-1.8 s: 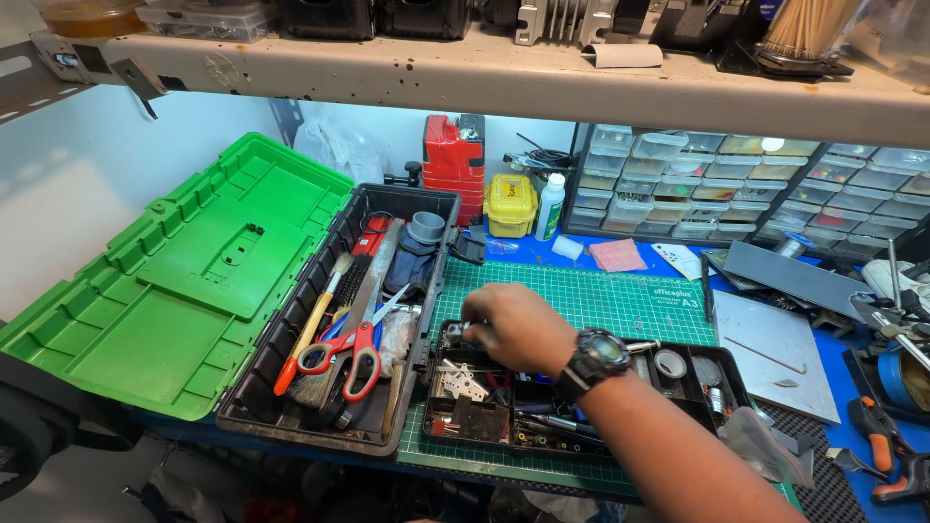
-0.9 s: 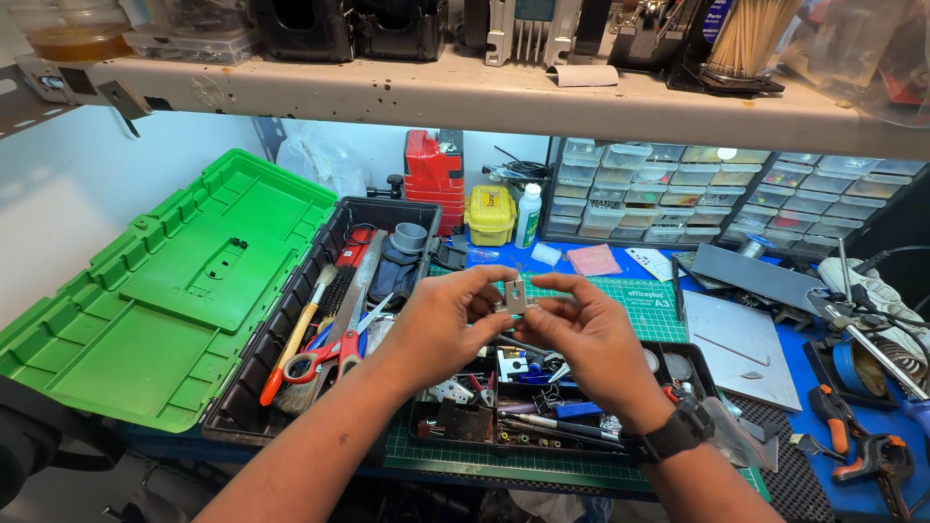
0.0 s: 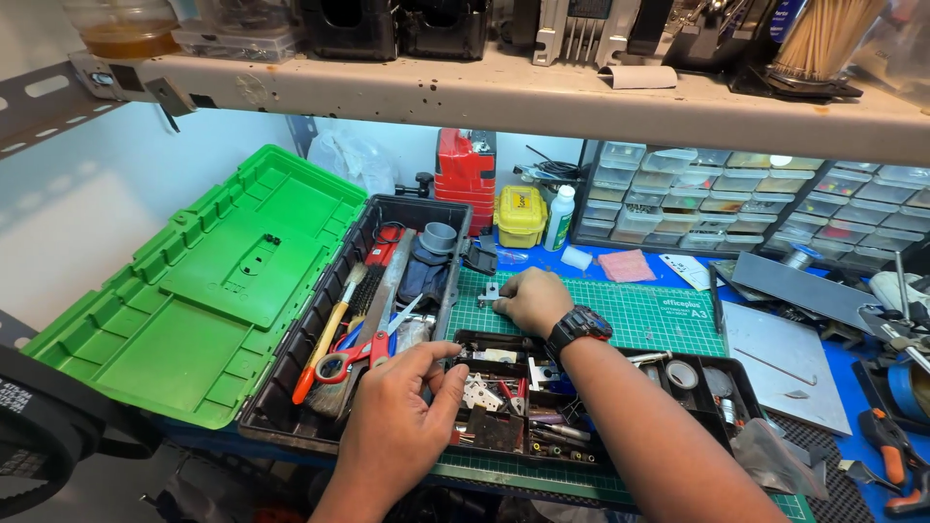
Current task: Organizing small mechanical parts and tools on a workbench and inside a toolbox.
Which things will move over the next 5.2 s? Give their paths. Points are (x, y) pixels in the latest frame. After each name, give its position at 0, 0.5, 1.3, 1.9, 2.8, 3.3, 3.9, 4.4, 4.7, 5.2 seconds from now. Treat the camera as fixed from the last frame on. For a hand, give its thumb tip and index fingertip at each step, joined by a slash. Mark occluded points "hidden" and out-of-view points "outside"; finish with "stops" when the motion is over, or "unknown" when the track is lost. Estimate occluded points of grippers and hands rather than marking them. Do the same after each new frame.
T-shaped metal shaft bracket: (541, 373) (545, 372) (570, 334) (579, 333) (557, 331) (532, 288) (582, 323) (591, 332) (596, 333) (600, 339)
left hand: (464, 371)/(456, 352) (465, 368)/(451, 339) (462, 372)/(449, 335) (469, 370)/(459, 339) (545, 356)/(538, 342) (480, 347)/(464, 321) (567, 336)/(579, 327) (570, 338)/(583, 330) (577, 337)/(592, 334) (579, 341)/(594, 338)
right hand: (497, 305)/(506, 296) (560, 375)/(556, 365) (583, 343)/(579, 327) (600, 334)/(587, 314) (570, 356)/(579, 334) (541, 301)/(549, 291) (594, 357)/(603, 330) (621, 343)/(604, 336) (615, 350)/(607, 351) (621, 357)/(612, 358)

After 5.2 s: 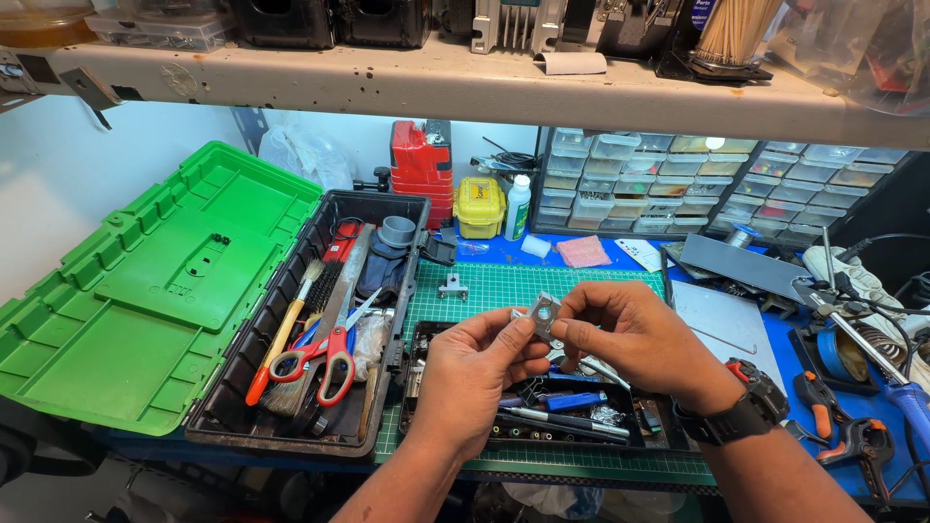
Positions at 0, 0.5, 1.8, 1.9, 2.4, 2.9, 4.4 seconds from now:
T-shaped metal shaft bracket: (542, 315) (544, 319) (534, 323) (534, 324) (537, 323) (513, 303) (489, 282)
left hand: (522, 318)/(538, 315) (527, 325)/(541, 322) (543, 342)/(536, 310) (544, 343)/(539, 310) (550, 347)/(541, 311) (526, 327)/(516, 289) (348, 313)/(368, 308)
right hand: (563, 331)/(556, 333) (565, 331)/(558, 334) (556, 332)/(555, 342) (559, 333)/(551, 338) (554, 330)/(553, 344) (592, 344)/(588, 348) (488, 277)/(492, 276)

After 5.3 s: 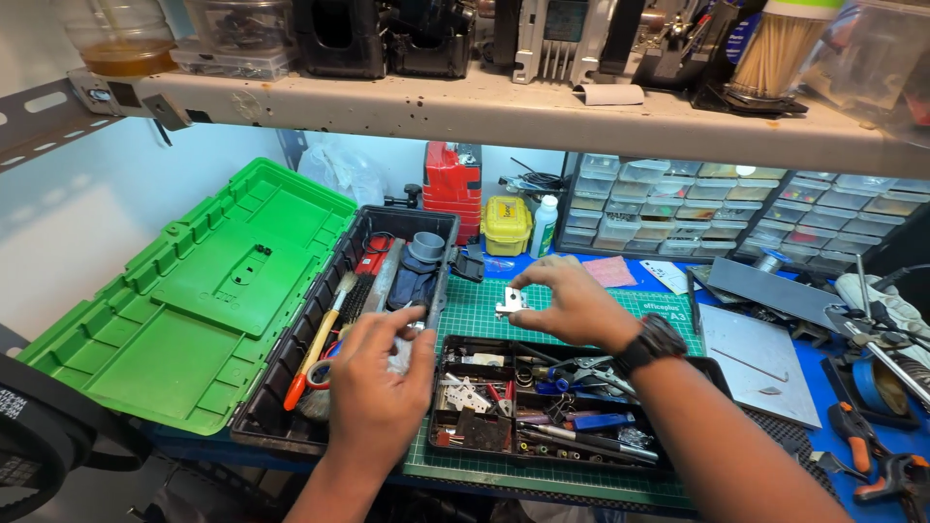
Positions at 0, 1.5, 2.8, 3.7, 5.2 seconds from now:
T-shaped metal shaft bracket: (511, 302) (590, 341) (558, 368) (568, 369) (572, 369)
black toolbox latch: (468, 266) (454, 251) stops
left hand: (422, 330)/(415, 313) (534, 286)/(509, 268) (569, 395)/(558, 348) (579, 391)/(567, 348) (578, 392)/(573, 349)
right hand: (514, 324)/(518, 294) (583, 370)/(583, 325) (588, 374)/(585, 361) (594, 374)/(593, 369) (595, 384)/(595, 373)

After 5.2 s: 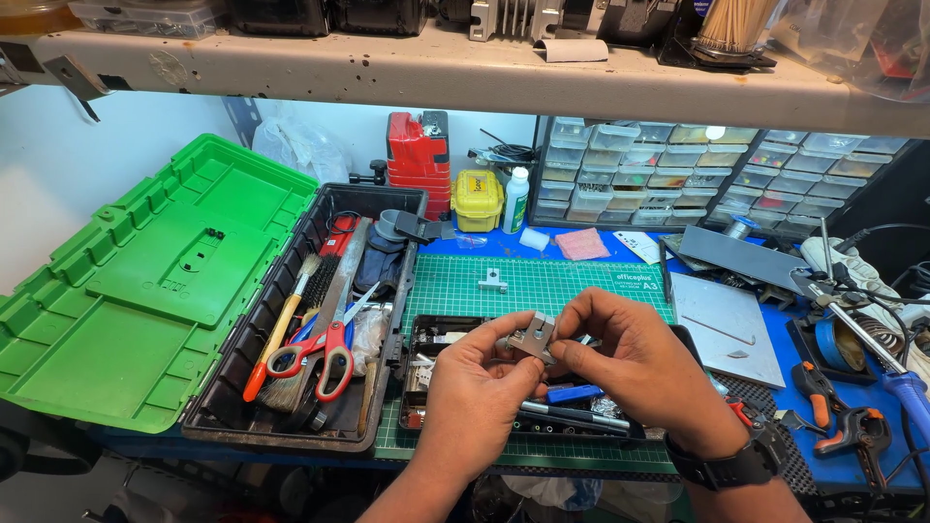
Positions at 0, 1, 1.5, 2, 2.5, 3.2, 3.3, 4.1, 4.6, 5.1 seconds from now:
left hand: (541, 360)/(537, 318) (541, 360)/(531, 315) (542, 362)/(536, 319) (542, 361)/(534, 316) (542, 360)/(533, 318) (550, 365)/(528, 314) (548, 361)/(528, 313) (547, 365)/(534, 315) (520, 333)/(525, 337) (525, 346)/(524, 335)
right hand: (558, 350)/(558, 340) (553, 347)/(554, 338) (556, 346)/(554, 336) (561, 344)/(559, 338) (560, 345)/(556, 337) (553, 347)/(558, 341) (559, 348)/(558, 339) (552, 359)/(537, 313) (549, 348)/(540, 333) (545, 345)/(537, 342)

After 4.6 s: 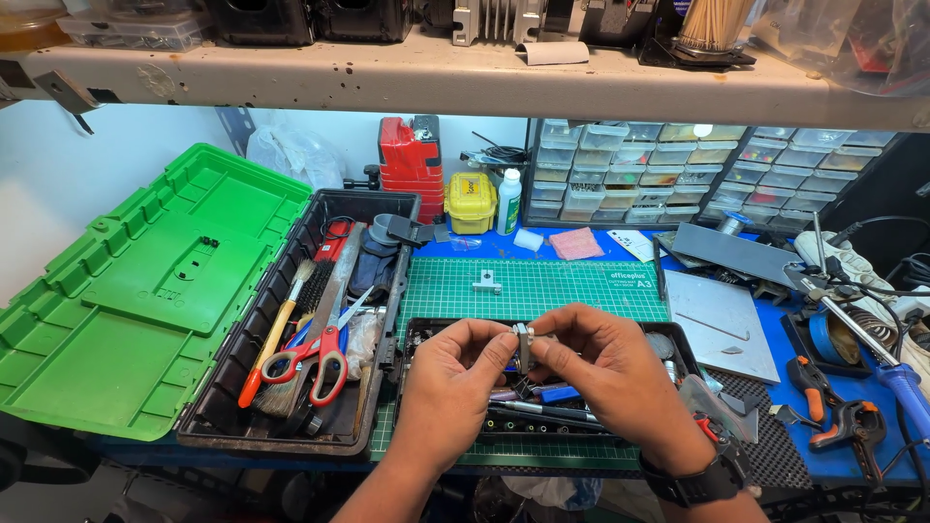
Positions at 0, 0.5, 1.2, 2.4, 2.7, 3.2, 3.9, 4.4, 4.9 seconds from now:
left hand: (510, 337)/(516, 341) (515, 350)/(515, 339) (519, 358)/(520, 351) (517, 349)/(520, 342) (511, 345)/(515, 333) (513, 347)/(513, 341) (523, 349)/(524, 341) stops

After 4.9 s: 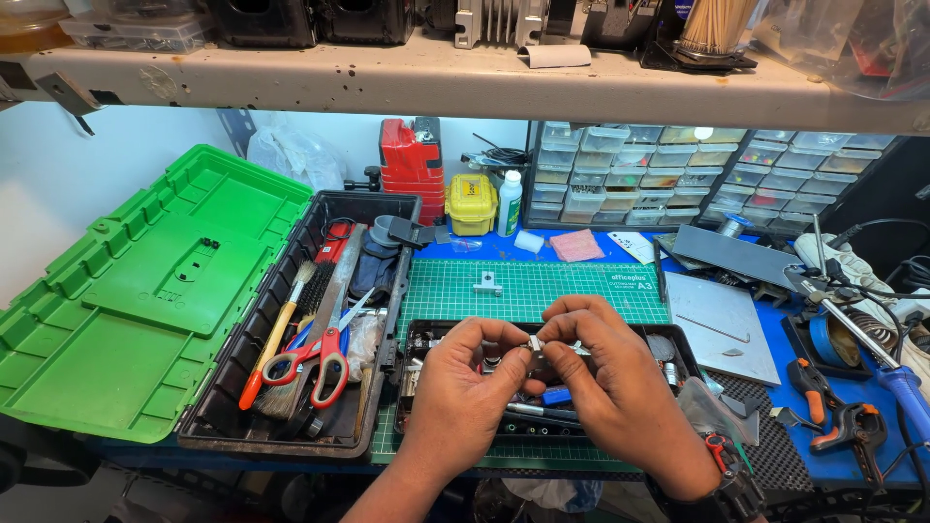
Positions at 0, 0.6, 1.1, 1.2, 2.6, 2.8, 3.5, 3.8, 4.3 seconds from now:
left hand: (528, 353)/(529, 345) (521, 344)/(523, 327) stops
right hand: (549, 345)/(547, 344) (553, 346)/(547, 334) (544, 360)/(539, 329) (545, 357)/(539, 328) (544, 367)/(535, 327) stops

